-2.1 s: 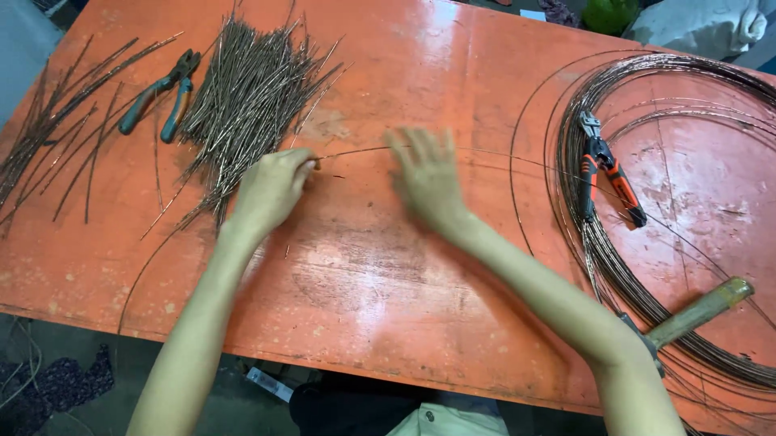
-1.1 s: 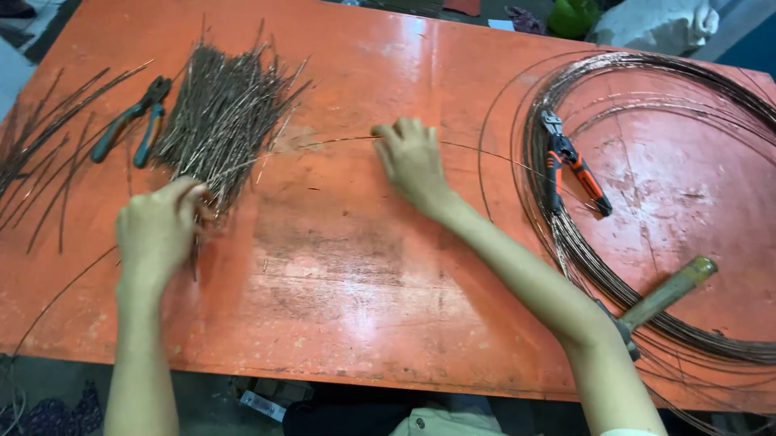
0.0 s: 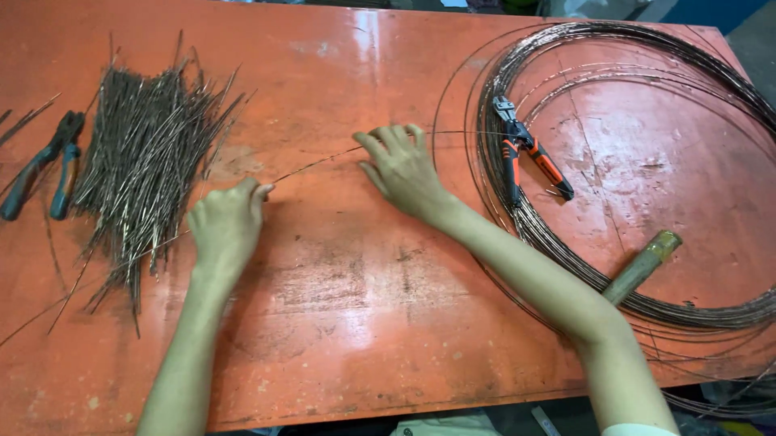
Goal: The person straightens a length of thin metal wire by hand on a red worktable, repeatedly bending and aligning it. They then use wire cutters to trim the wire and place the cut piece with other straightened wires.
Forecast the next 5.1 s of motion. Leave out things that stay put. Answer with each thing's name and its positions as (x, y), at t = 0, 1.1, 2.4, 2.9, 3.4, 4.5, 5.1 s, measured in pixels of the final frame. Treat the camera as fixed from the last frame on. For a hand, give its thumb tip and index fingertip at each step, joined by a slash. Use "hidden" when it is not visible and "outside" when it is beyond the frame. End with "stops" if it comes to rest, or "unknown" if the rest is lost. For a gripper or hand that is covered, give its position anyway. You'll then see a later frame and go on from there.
long thin metal wire: (315, 163) (360, 168) (362, 163) (364, 151) (364, 153) (360, 156) (358, 160)
left hand: (266, 188)/(255, 200) (297, 200)/(281, 208) (297, 197)/(279, 202) (303, 182)/(282, 188) (305, 182)/(284, 188) (295, 184)/(276, 195) (295, 191)/(280, 199)
right hand: (361, 164)/(355, 137) (435, 145)/(427, 137) (435, 139)/(434, 137) (439, 136)/(439, 132) (441, 135)/(438, 135) (434, 135)/(438, 133) (434, 139)/(435, 137)

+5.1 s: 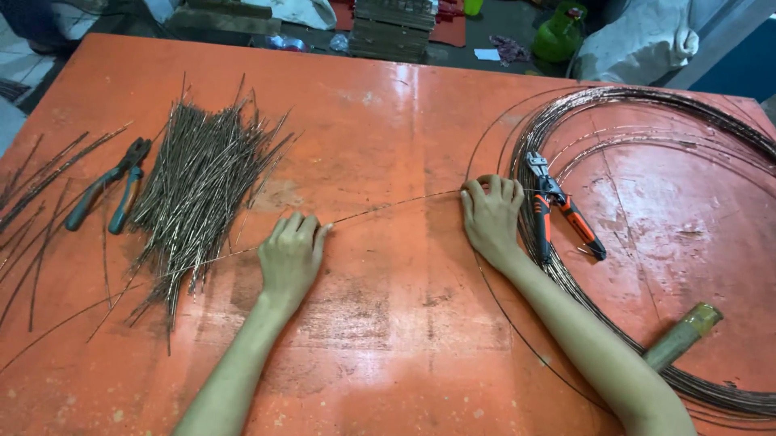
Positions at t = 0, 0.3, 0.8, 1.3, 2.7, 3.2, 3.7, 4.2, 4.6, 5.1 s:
long thin metal wire: (390, 203) (390, 206) (384, 201) (385, 204) (387, 212) (386, 210) (386, 210) (382, 207) (376, 218) (336, 218)
left hand: (328, 229)/(313, 235) (329, 231)/(313, 236) (316, 225)/(300, 230) (313, 227)/(306, 217) (325, 232)/(298, 248) (325, 231)/(303, 240) (324, 233)/(301, 243) (320, 233)/(294, 245) (327, 235)/(303, 239) (320, 227)/(296, 230)
right hand: (465, 189)/(466, 187) (469, 185)/(468, 186) (460, 190)/(467, 181) (459, 193)/(464, 197) (450, 203)/(456, 203) (449, 202)/(456, 202) (449, 202)/(455, 202) (451, 202)/(452, 193) (428, 188)/(425, 185) (311, 165)/(295, 156)

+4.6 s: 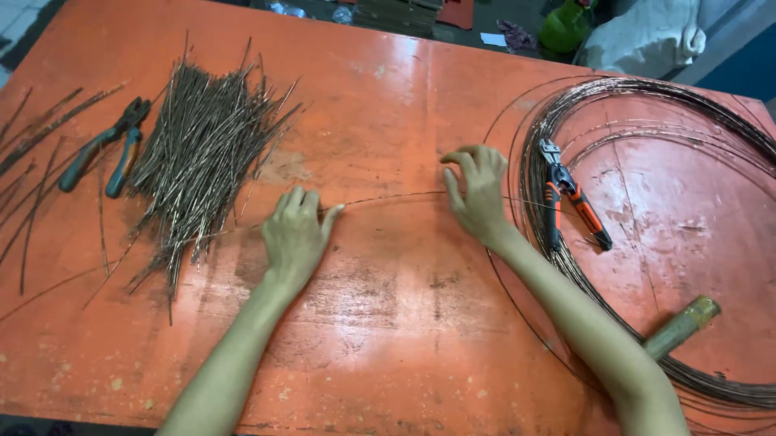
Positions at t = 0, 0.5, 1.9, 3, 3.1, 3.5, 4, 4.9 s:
long thin metal wire: (390, 196) (349, 194) (390, 162) (367, 162) (366, 163) (368, 166) (377, 163) (378, 163)
short straight wire piece: hidden hidden (465, 155) (383, 224) (381, 224) (381, 222) (385, 219) (428, 157)
left hand: (339, 211)/(315, 214) (332, 203)/(307, 204) (308, 192)/(283, 196) (307, 189)/(279, 190) (306, 190)/(276, 191) stops
right hand: (447, 167)/(444, 163) (323, 139)/(307, 127) (493, 154)/(489, 154) (359, 227)/(380, 157) (365, 227)/(385, 156) (372, 219)/(388, 158) (409, 204)/(413, 200) (456, 155)/(445, 153)

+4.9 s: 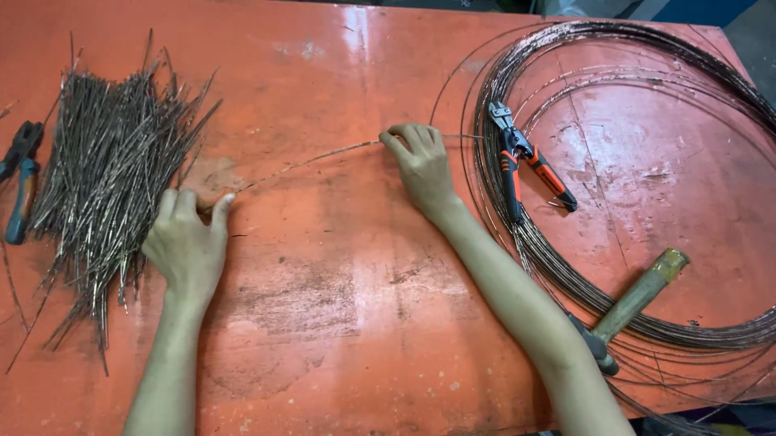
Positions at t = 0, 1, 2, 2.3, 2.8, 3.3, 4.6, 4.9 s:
long thin metal wire: (309, 160) (322, 166) (313, 168) (317, 167) (321, 165) (323, 165) (323, 171) (321, 172)
short straight wire piece: (364, 145) (361, 156) (339, 163) (347, 161) (353, 160) stops
left hand: (233, 203)/(200, 214) (270, 193)/(261, 180) (274, 186)/(261, 189) (274, 183)/(258, 186) (272, 182)/(255, 188) (272, 183)/(255, 188) (280, 191)/(257, 193) (281, 191)/(253, 192)
right hand: (393, 139)/(381, 137) (387, 155)/(373, 152) (369, 157)/(360, 159) (370, 158)/(365, 157) (377, 158)/(371, 154) (384, 156)/(373, 152) (380, 161)/(369, 157) (379, 164)/(369, 159)

